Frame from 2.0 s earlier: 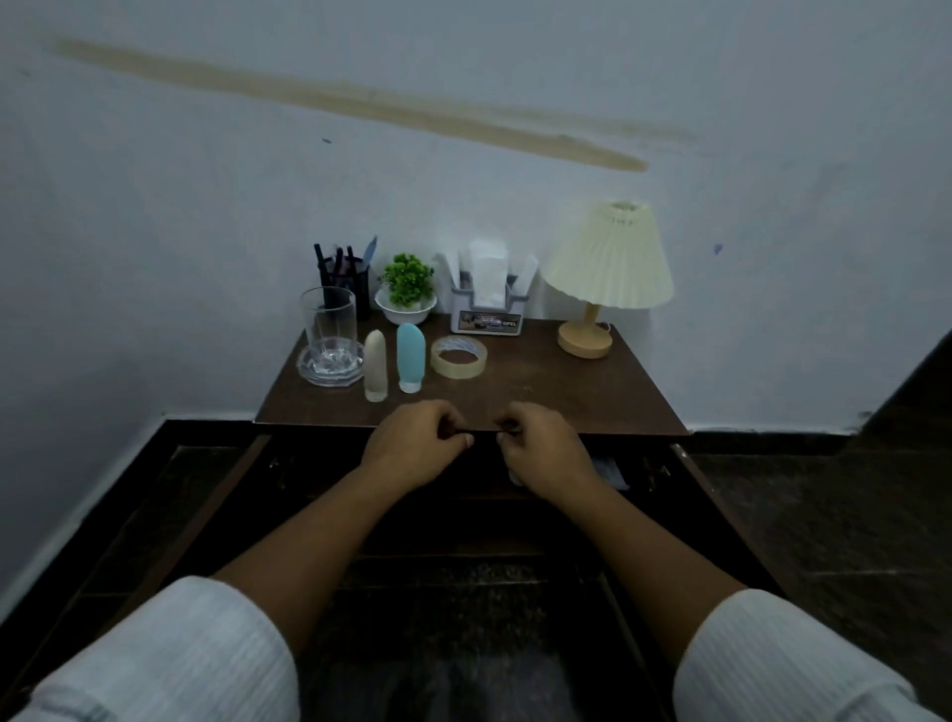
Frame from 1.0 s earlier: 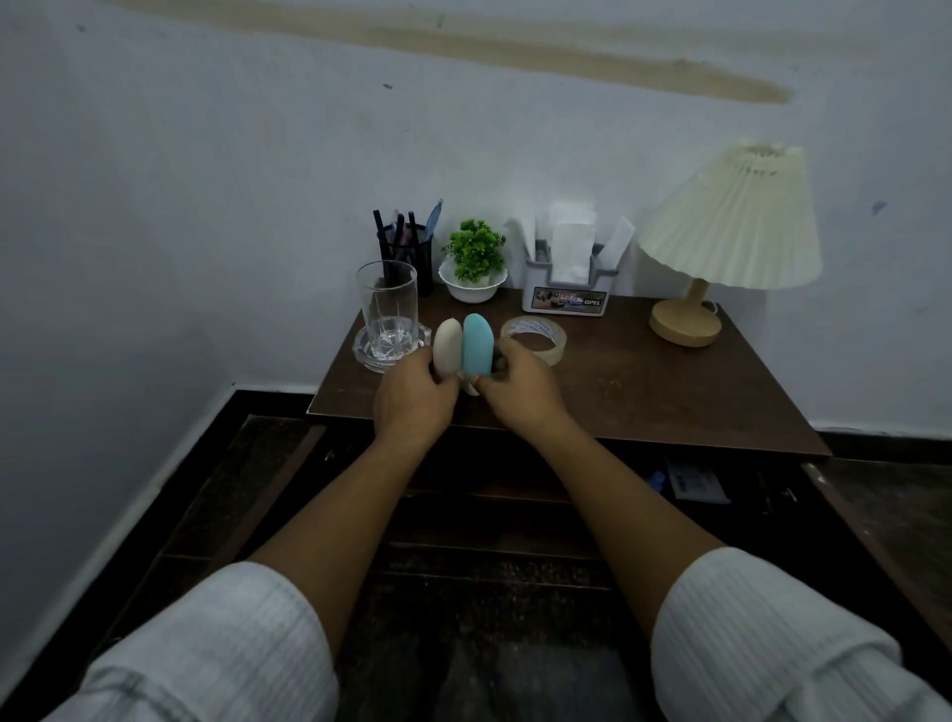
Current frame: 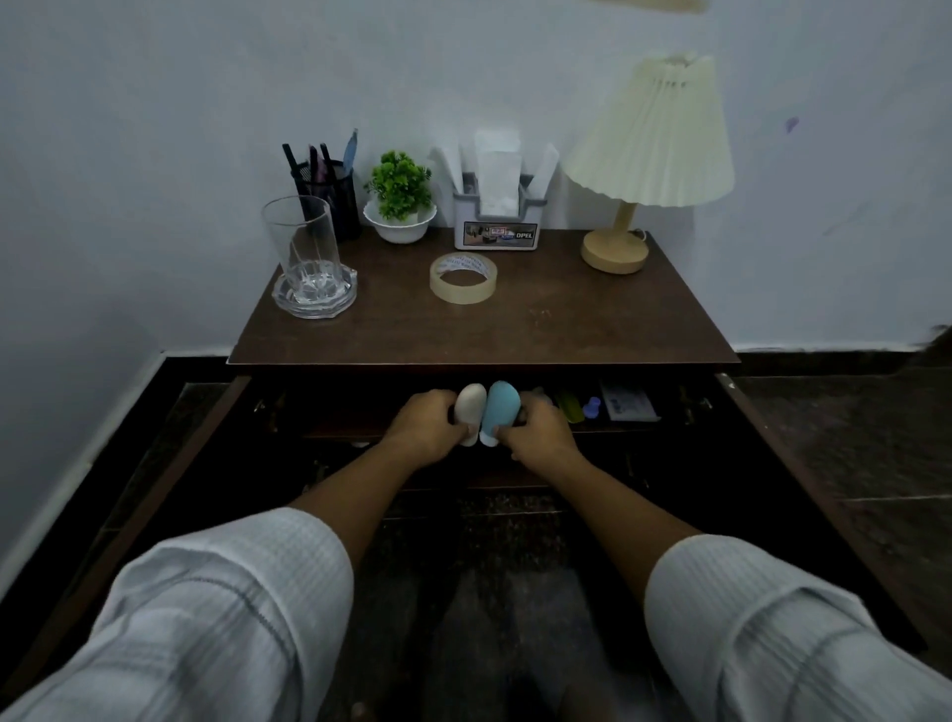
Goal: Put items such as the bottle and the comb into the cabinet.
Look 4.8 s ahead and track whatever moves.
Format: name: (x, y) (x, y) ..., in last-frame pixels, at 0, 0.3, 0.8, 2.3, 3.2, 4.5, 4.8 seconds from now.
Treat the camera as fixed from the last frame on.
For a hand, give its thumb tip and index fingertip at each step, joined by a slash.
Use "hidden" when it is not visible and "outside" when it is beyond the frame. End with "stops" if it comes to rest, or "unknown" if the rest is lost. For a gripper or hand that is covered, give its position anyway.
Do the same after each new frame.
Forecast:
beige squeeze bottle: (470, 411) (467, 397) (469, 394) (474, 398) (475, 397) (474, 389) (474, 389)
light blue squeeze bottle: (500, 411) (494, 399) (491, 394) (497, 400) (497, 397) (498, 387) (498, 387)
left hand: (473, 425)/(462, 410) (474, 409)/(460, 401) (477, 407)/(461, 405) (482, 414)/(463, 417) (464, 456)/(478, 413) (470, 426)/(465, 427) (447, 354)/(438, 356)
right hand: (492, 429)/(505, 404) (501, 409)/(506, 401) (496, 415)/(498, 407) (497, 424)/(506, 411) (500, 469)/(487, 418) (485, 428)/(489, 434) (473, 354)/(479, 359)

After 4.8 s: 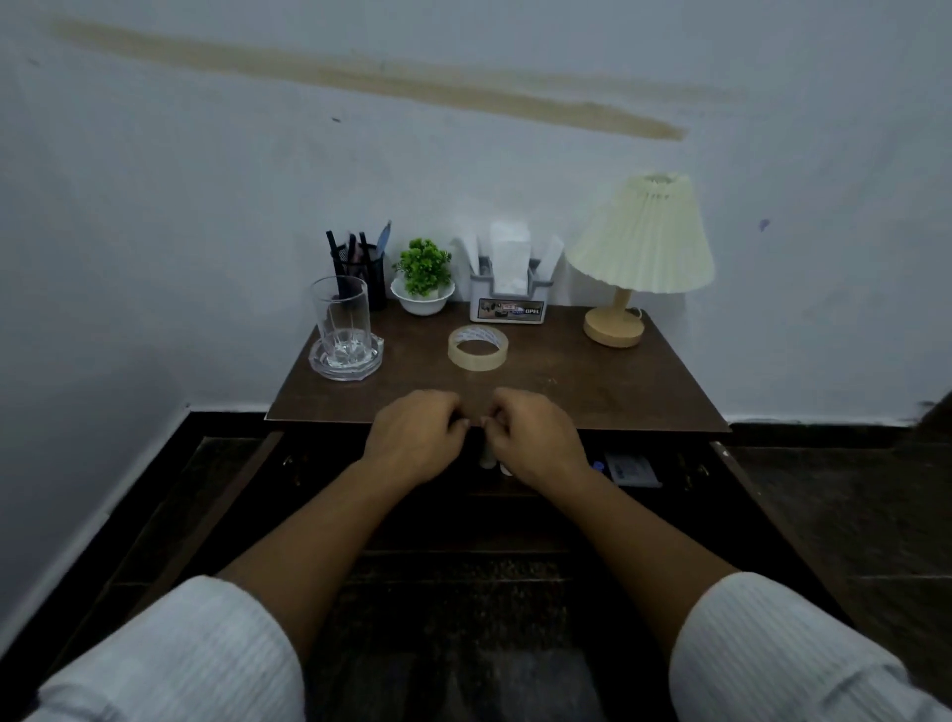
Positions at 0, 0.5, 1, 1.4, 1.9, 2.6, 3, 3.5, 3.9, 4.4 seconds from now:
roll of tape: (478, 347) (478, 347) (465, 421) (452, 491) (451, 484) (444, 464) (447, 453) stops
left hand: (465, 417)/(456, 419) (462, 380)/(462, 345) (437, 417)/(439, 423) (435, 512)/(437, 486) (443, 529)/(436, 474) (434, 520)/(431, 495) (438, 515)/(436, 472) (418, 497)/(424, 482) (349, 408)/(348, 405) (350, 365)/(321, 333)
right hand: (489, 417)/(494, 422) (476, 380)/(487, 352) (472, 461)/(490, 436) (460, 530)/(475, 501) (460, 504)/(463, 493) (460, 528)/(449, 499) (462, 531)/(448, 477) (451, 499)/(430, 476) (398, 418)/(385, 404) (357, 377)/(377, 341)

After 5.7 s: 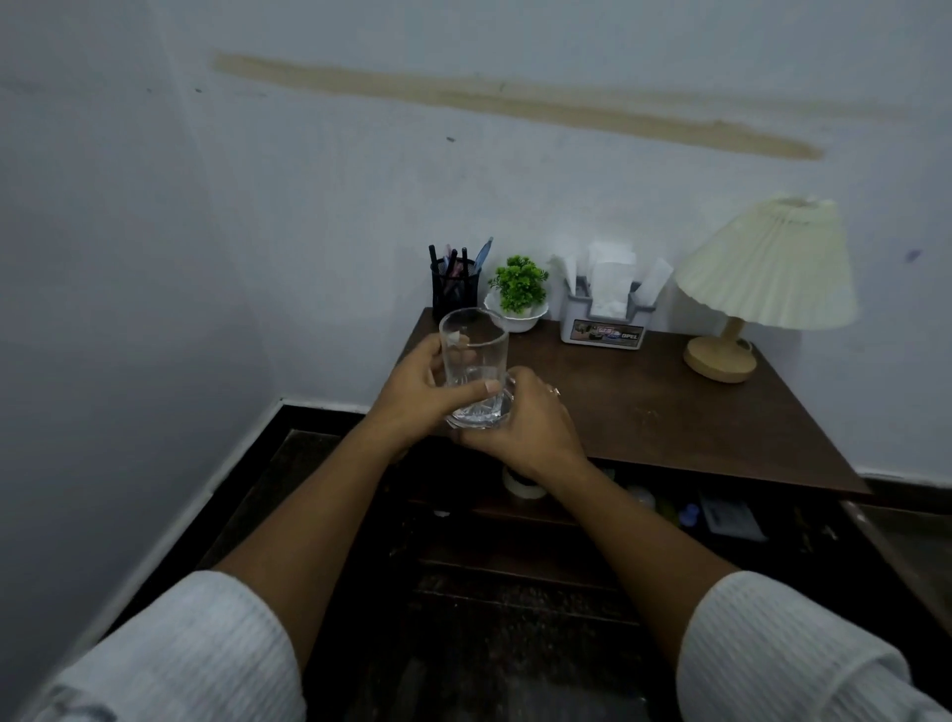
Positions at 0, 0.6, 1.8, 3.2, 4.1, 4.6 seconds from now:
drinking glass with glass coaster: (476, 372) (480, 516) (467, 479) (459, 465) stops
left hand: (495, 391)/(473, 347) (499, 542)/(476, 484) (482, 494)/(460, 454) (457, 494)/(430, 465) (453, 498)/(433, 466) (427, 503)/(427, 491)
right hand: (450, 427)/(495, 385) (462, 595)/(505, 521) (460, 519)/(484, 477) (474, 497)/(484, 478) (468, 503)/(477, 471) (474, 512)/(478, 487)

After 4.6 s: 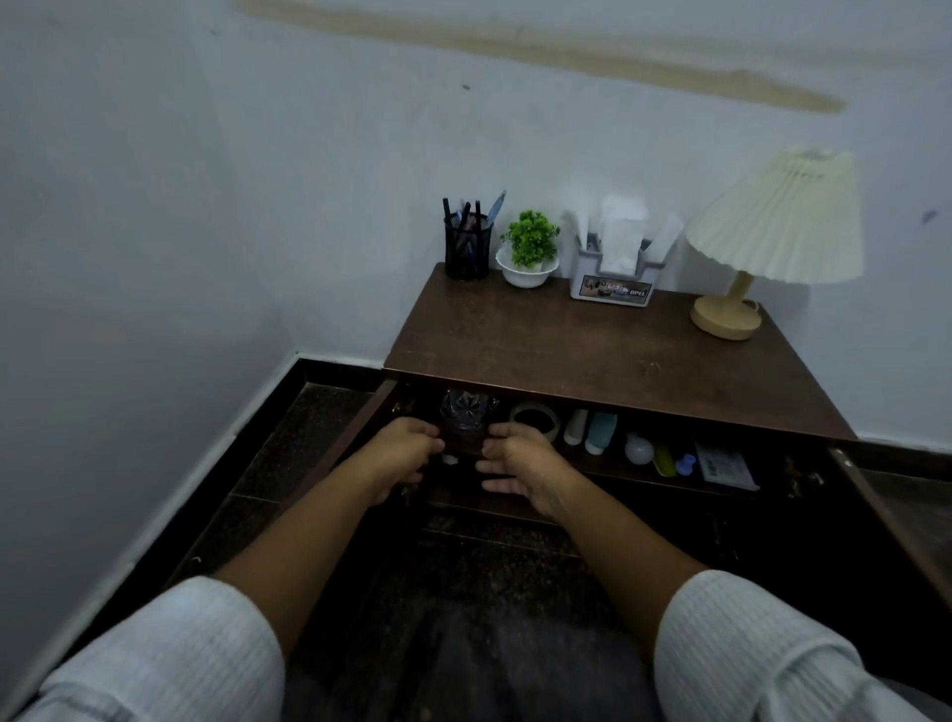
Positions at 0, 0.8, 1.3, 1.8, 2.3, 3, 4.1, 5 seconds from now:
dark wooden cabinet door: (345, 454) (332, 539) (437, 534) (481, 478) (489, 450) stops
dark wooden cabinet door: (885, 566) (885, 566) (885, 566) (885, 566) (885, 566) (781, 619) (672, 495) (642, 506)
left hand: (440, 440)/(440, 431) (268, 517)/(300, 514) (408, 509)/(428, 505) (545, 476)/(538, 441) (772, 532)/(778, 512) (836, 628)/(847, 616) (587, 402)/(608, 383) (589, 305)/(567, 276)
right hand: (484, 450)/(488, 430) (353, 533)/(355, 503) (471, 516)/(446, 512) (606, 467)/(594, 452) (855, 502)/(837, 487) (920, 643)/(901, 641) (645, 415)/(631, 405) (633, 306)/(655, 284)

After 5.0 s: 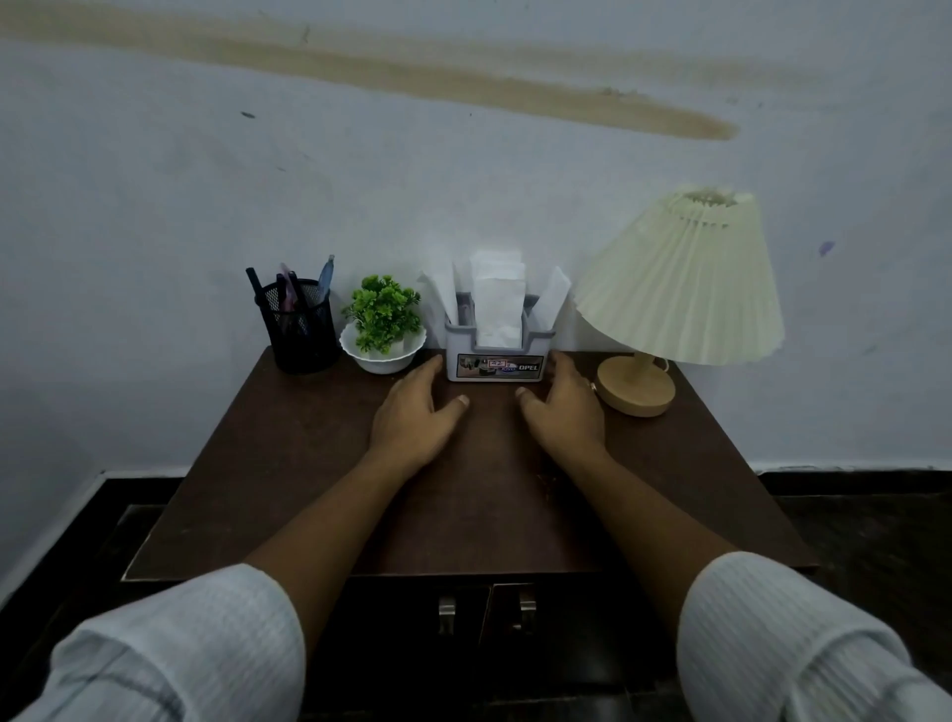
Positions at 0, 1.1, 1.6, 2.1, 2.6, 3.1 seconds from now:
left hand: (466, 397)/(437, 354) (359, 388)/(334, 337) (354, 391)/(348, 344) (291, 385)/(276, 341) (289, 383)/(290, 345) (419, 442)/(416, 408)
right hand: (524, 389)/(549, 354) (395, 396)/(413, 362) (412, 392)/(423, 363) (304, 413)/(319, 358) (300, 403)/(321, 351) (500, 448)/(498, 420)

